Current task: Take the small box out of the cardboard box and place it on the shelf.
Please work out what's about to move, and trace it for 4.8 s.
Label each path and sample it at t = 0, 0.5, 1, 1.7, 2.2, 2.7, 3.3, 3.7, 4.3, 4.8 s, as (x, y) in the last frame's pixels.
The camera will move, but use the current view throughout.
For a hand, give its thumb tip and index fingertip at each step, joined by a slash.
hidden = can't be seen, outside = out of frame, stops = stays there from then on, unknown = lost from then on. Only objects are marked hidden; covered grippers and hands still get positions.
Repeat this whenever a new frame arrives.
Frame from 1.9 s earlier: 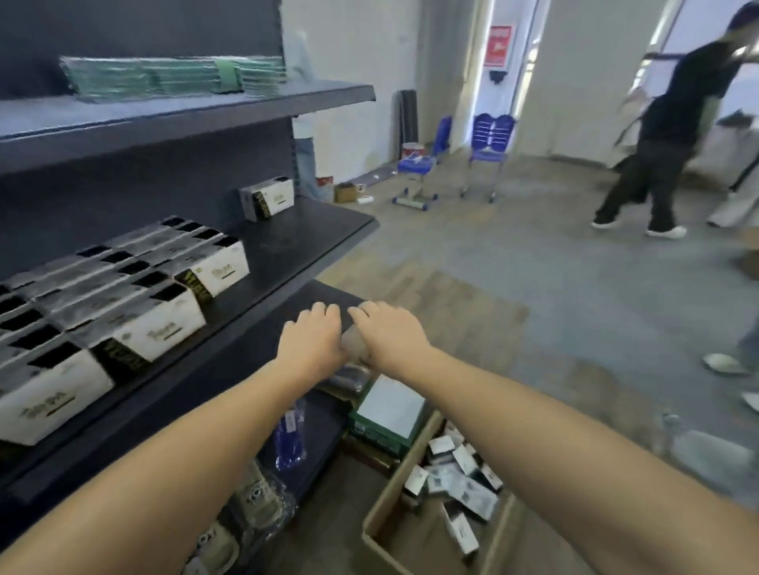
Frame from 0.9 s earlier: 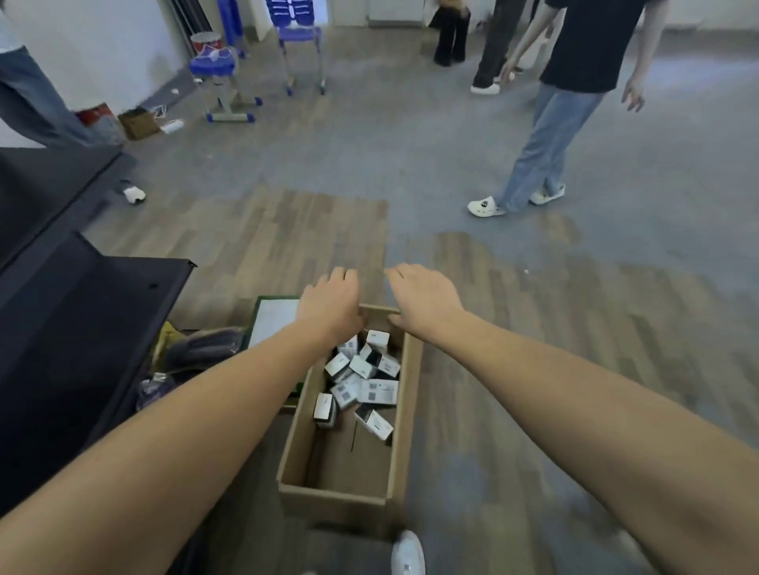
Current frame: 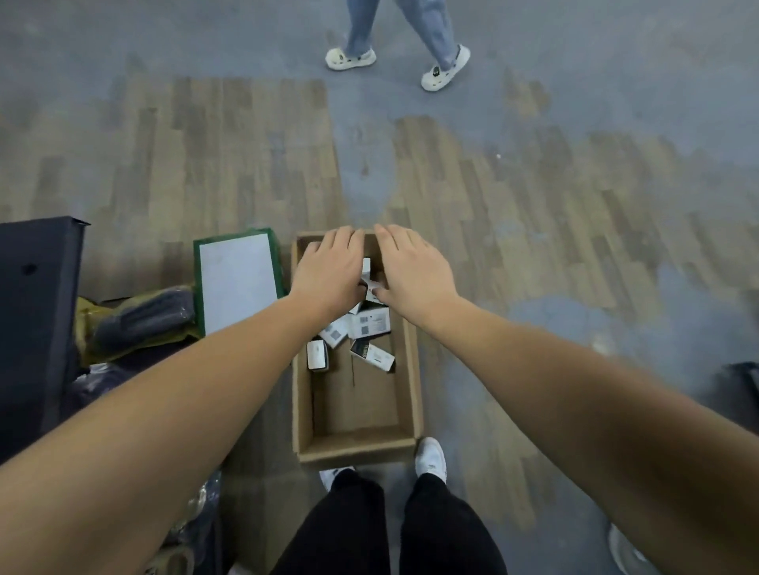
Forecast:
small white and black box: (374, 354) (374, 354) (372, 356) (365, 333) (335, 248) (196, 173) outside hidden hidden hidden
left hand: (363, 285)/(358, 228) (356, 353)/(361, 313) (364, 356)/(372, 334) (353, 339)/(356, 325) (315, 265)/(313, 234) (179, 208)/(129, 135) outside unknown
right hand: (375, 286)/(382, 223) (372, 363)/(384, 323) (369, 362)/(380, 337) (372, 336)/(368, 323) (343, 263)/(329, 225) (216, 196)/(173, 135) outside unknown

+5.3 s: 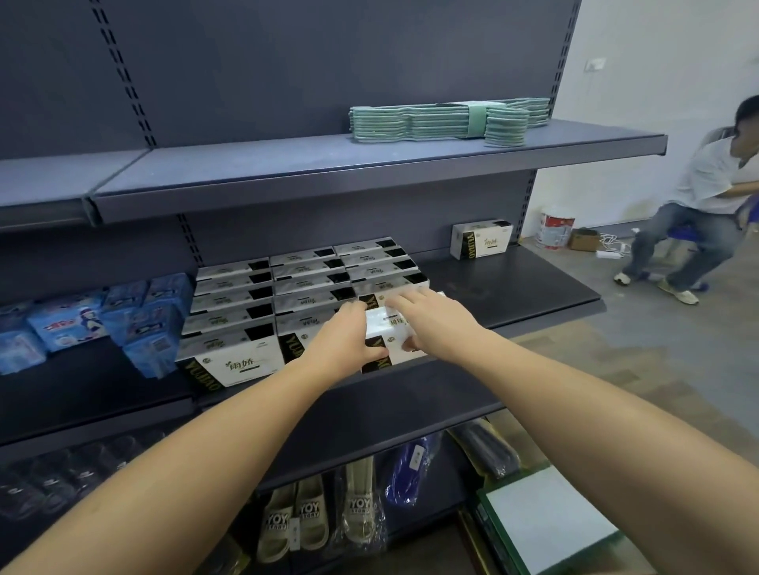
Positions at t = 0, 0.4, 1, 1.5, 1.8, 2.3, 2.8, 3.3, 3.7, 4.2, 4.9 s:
small white and black box: (393, 336) (403, 325) (394, 320) (394, 318) (398, 318) stops
left hand: (389, 347)/(368, 306) (360, 344)/(354, 336) (358, 352)/(351, 356) (342, 372)/(337, 373) (350, 366)/(340, 339) (464, 437)/(460, 395) (615, 573)/(608, 516) outside outside outside outside
right hand: (404, 339)/(385, 294) (421, 331)/(406, 298) (409, 321)/(394, 295) (407, 321)/(393, 291) (411, 348)/(407, 301) (471, 443)/(482, 390) outside/(628, 521) outside outside outside outside

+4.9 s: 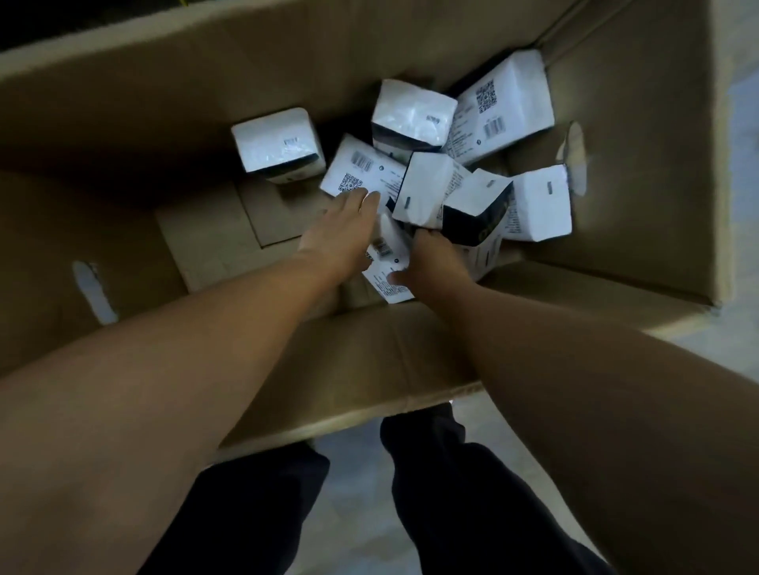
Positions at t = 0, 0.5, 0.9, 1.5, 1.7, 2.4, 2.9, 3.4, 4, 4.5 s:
small white and black box: (389, 255) (381, 252) (313, 147) hidden hidden hidden hidden hidden hidden hidden
left hand: (365, 258)/(372, 189) (361, 274)/(357, 190) (197, 251)/outside unknown
right hand: (386, 279)/(411, 244) (382, 287)/(400, 241) (348, 252)/(397, 66) unknown

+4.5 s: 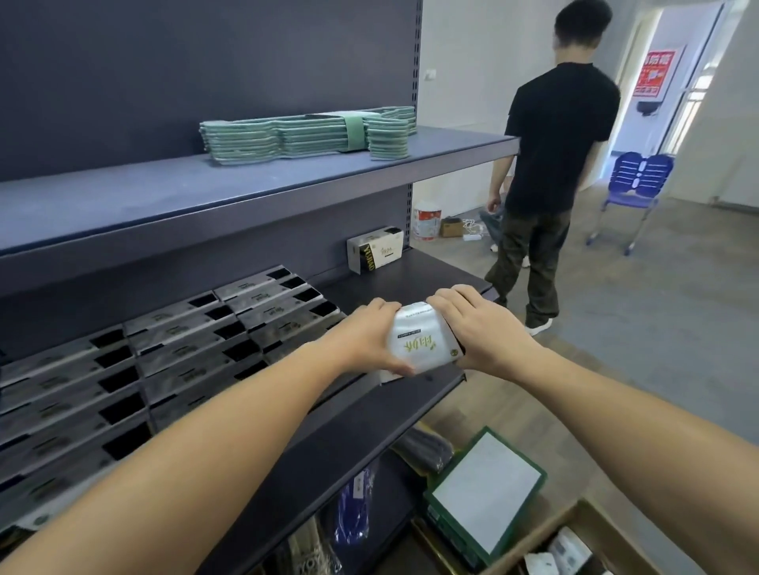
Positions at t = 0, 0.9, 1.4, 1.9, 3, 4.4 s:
small white and black box: (421, 339) (463, 296) (410, 306) (353, 301) (334, 287) (320, 271)
left hand: (415, 378)/(406, 319) (464, 336)/(446, 304) (401, 319)/(395, 284) (344, 309)/(328, 264) (327, 286)/(319, 271) (381, 308)/(373, 285)
right hand: (455, 364)/(434, 303) (477, 297)/(474, 288) (432, 330)/(419, 270) (367, 308)/(350, 266) (350, 283)/(331, 262) (397, 317)/(394, 288)

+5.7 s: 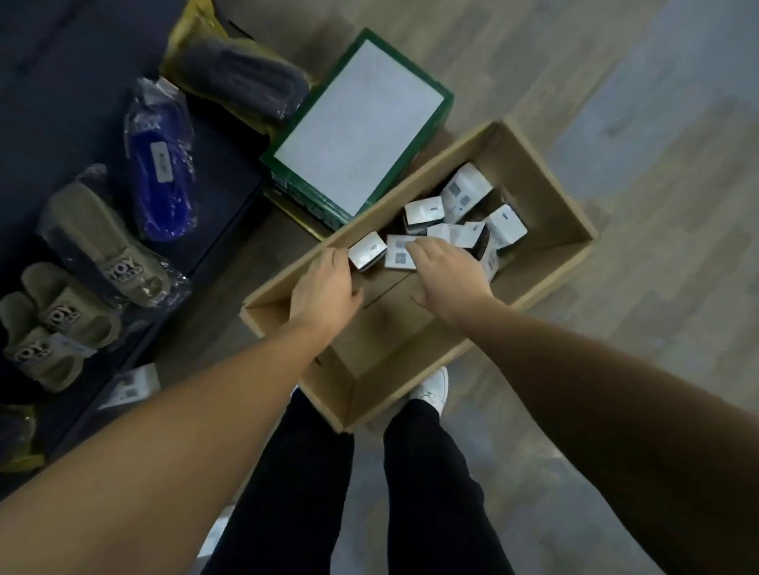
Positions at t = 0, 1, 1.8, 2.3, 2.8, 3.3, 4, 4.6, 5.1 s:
small white and black box: (368, 251) (379, 263) hidden hidden hidden hidden hidden hidden hidden
left hand: (361, 285)/(346, 251) (369, 278)/(367, 244) unknown
right hand: (420, 290)/(410, 242) (384, 276)/(379, 250) unknown

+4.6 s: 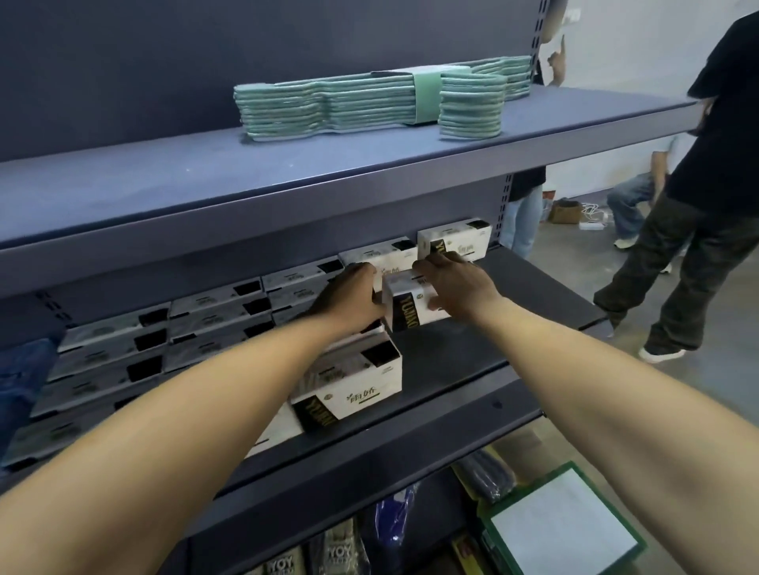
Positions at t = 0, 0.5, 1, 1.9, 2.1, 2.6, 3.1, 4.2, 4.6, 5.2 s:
small white and black box: (415, 299) (390, 288) (384, 285) (408, 295) stops
small white and black box: outside outside outside outside outside outside outside outside outside (757, 563)
left hand: (388, 301)/(377, 277) (369, 302)/(358, 276) (369, 303)/(355, 280) outside outside outside outside outside outside outside
right hand: (433, 304)/(418, 265) (401, 291)/(381, 260) (398, 290)/(383, 251) outside outside outside outside outside outside outside

